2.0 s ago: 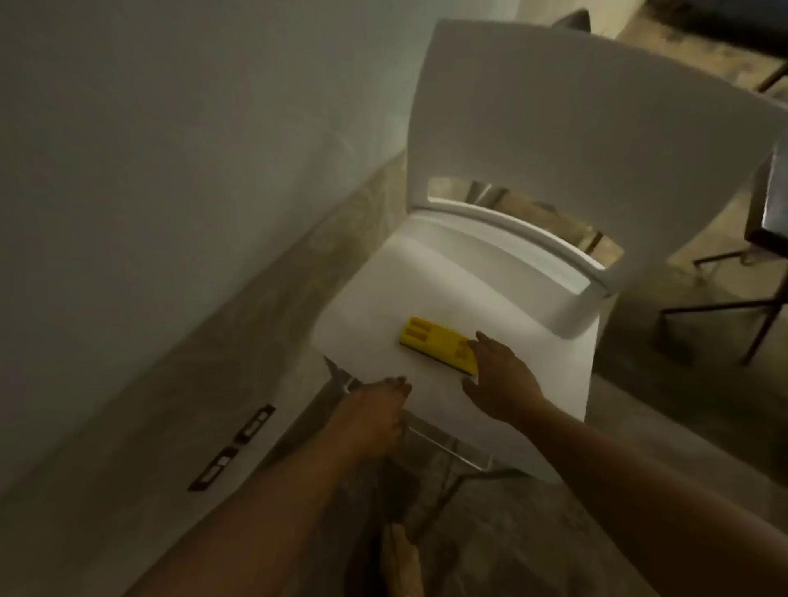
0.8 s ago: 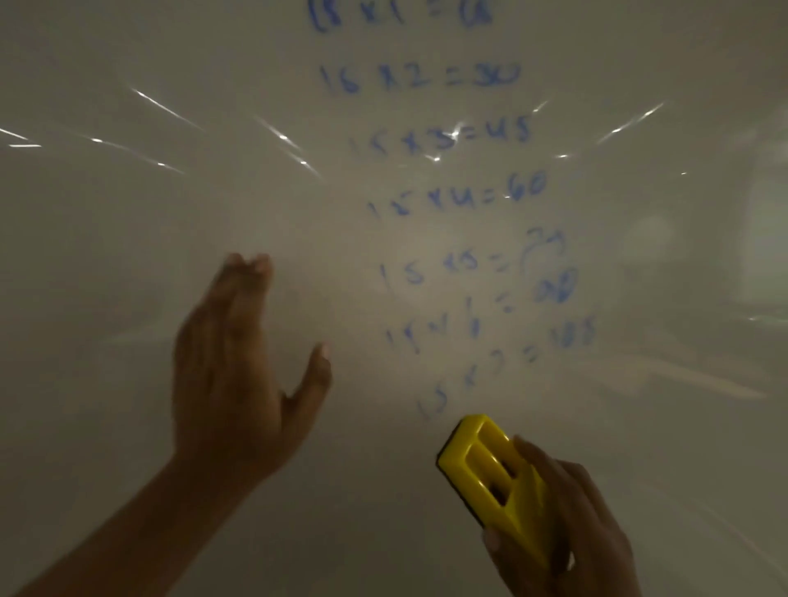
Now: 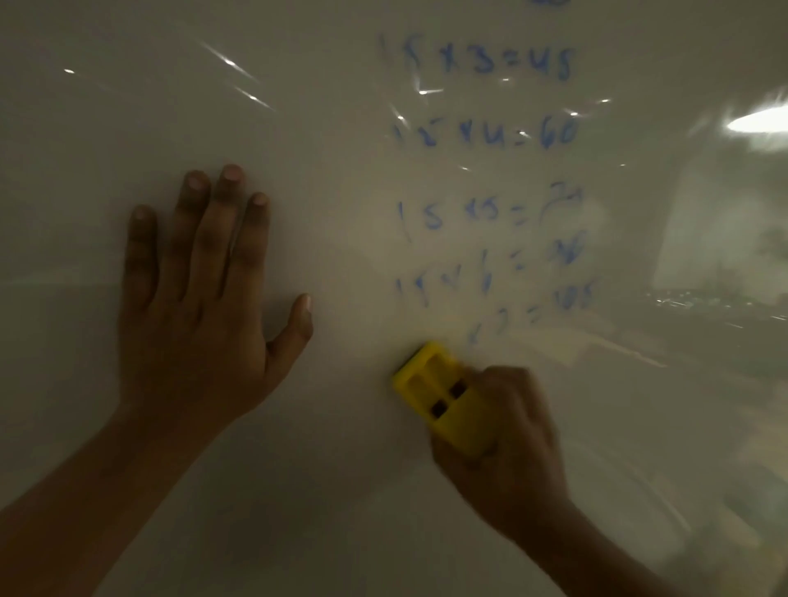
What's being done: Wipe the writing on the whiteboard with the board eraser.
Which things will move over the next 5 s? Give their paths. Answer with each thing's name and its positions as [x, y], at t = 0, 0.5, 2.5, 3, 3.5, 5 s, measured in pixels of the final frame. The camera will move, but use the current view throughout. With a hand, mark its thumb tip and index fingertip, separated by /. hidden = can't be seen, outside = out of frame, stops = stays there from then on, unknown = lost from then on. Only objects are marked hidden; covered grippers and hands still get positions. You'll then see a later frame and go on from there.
yellow board eraser: [458, 415] [511, 378] hidden hidden [574, 310] [514, 238]
right hand: [443, 428]/[470, 376] [483, 393]/[516, 352] unknown

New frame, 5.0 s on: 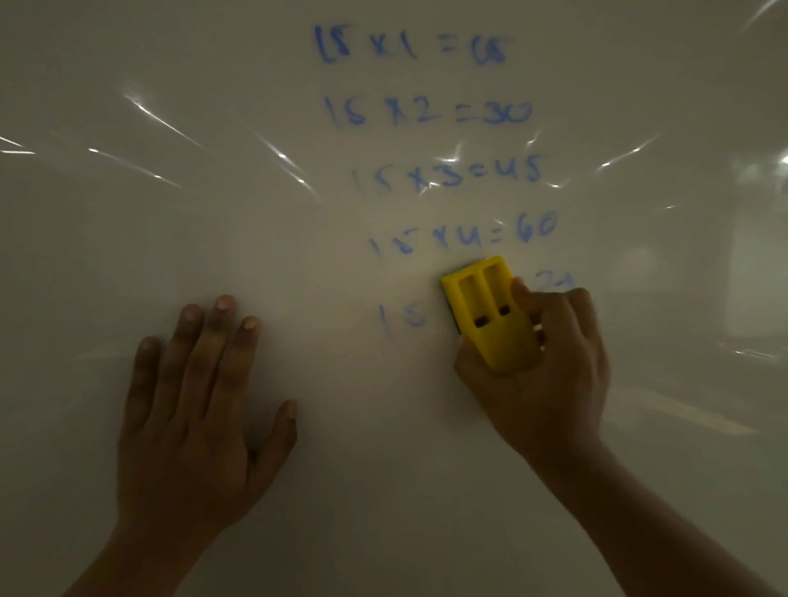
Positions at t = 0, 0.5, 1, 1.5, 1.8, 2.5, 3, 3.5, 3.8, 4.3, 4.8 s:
yellow board eraser: [497, 331] [394, 369] [524, 352] [591, 318] [476, 286] [458, 268] [561, 239] [500, 207] [427, 210] [424, 207] [537, 171]
left hand: [281, 393]/[238, 318] [278, 397]/[238, 320] [280, 398]/[240, 321] [282, 396]/[244, 321] [248, 286]/[204, 212] [234, 270]/[191, 188] [233, 273]/[192, 190] [235, 274]/[194, 192] stops
right hand: [468, 345]/[510, 298] [388, 393]/[408, 337] [501, 376]/[533, 335] [560, 320]/[604, 285] [452, 310]/[491, 248] [411, 280]/[464, 226] [538, 219]/[599, 188] [448, 204]/[507, 162] [390, 210]/[449, 166] [387, 233]/[427, 184] [506, 152]/[574, 118]

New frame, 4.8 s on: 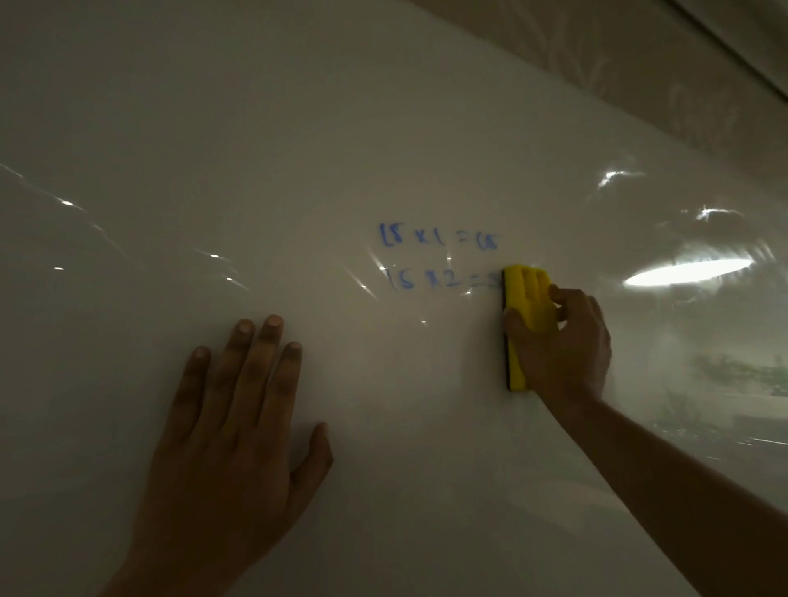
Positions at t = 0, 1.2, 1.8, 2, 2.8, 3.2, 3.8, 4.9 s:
yellow board eraser: [531, 324] [445, 317] [427, 292] [430, 305] [457, 251] [471, 259] [498, 342] [545, 595]
left hand: [307, 418]/[278, 344] [310, 418]/[278, 345] [309, 420]/[279, 346] [309, 421]/[281, 348] [307, 422]/[278, 346] [307, 425]/[278, 347] [306, 423]/[276, 346] [288, 429]/[280, 349]
right hand: [512, 312]/[548, 290] [415, 327]/[448, 278] [408, 305]/[435, 254] [415, 324]/[432, 270] [432, 253]/[460, 209] [458, 274]/[472, 220] [492, 358]/[482, 321] [551, 582]/[551, 564]

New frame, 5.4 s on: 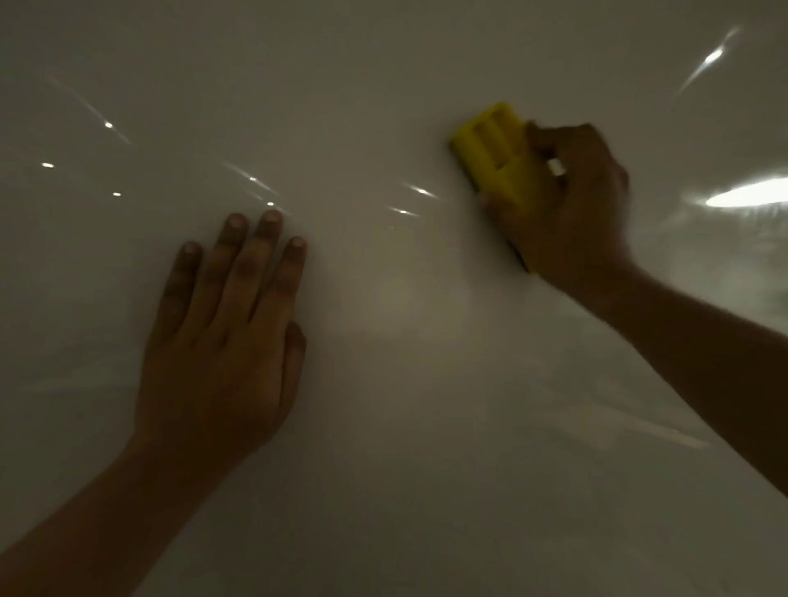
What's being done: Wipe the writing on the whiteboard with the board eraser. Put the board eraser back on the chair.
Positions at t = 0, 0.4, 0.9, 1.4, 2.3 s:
yellow board eraser: [513, 179] [436, 345] [517, 480] outside outside
left hand: [278, 305]/[281, 233] [279, 309]/[278, 238] [280, 335]/[273, 269] outside outside
right hand: [494, 185]/[538, 137] [426, 371]/[432, 335] [519, 543]/[512, 485] outside outside

